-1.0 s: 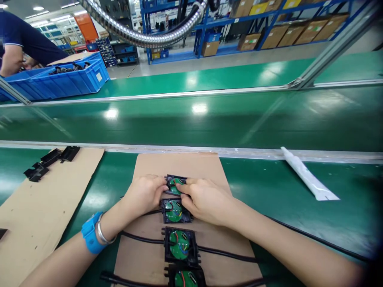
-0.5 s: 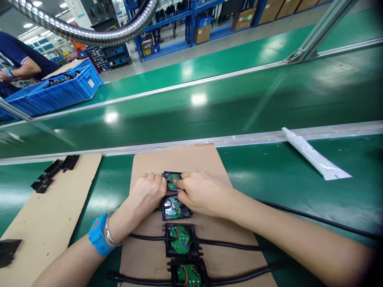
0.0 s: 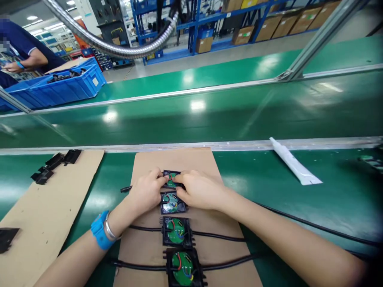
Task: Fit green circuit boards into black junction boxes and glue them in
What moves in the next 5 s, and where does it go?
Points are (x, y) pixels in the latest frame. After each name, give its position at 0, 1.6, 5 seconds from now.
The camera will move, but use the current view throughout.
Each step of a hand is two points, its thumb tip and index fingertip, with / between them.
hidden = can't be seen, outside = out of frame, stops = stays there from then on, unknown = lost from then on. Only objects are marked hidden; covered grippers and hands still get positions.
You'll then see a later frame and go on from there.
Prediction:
bunch of black junction boxes with green circuit boards and cables: (176, 223) (176, 223) (161, 203)
left hand: (156, 185)/(167, 179) (166, 192)/(177, 190) (133, 200)/(138, 187)
right hand: (180, 188)/(175, 188) (189, 184)/(187, 189) unknown

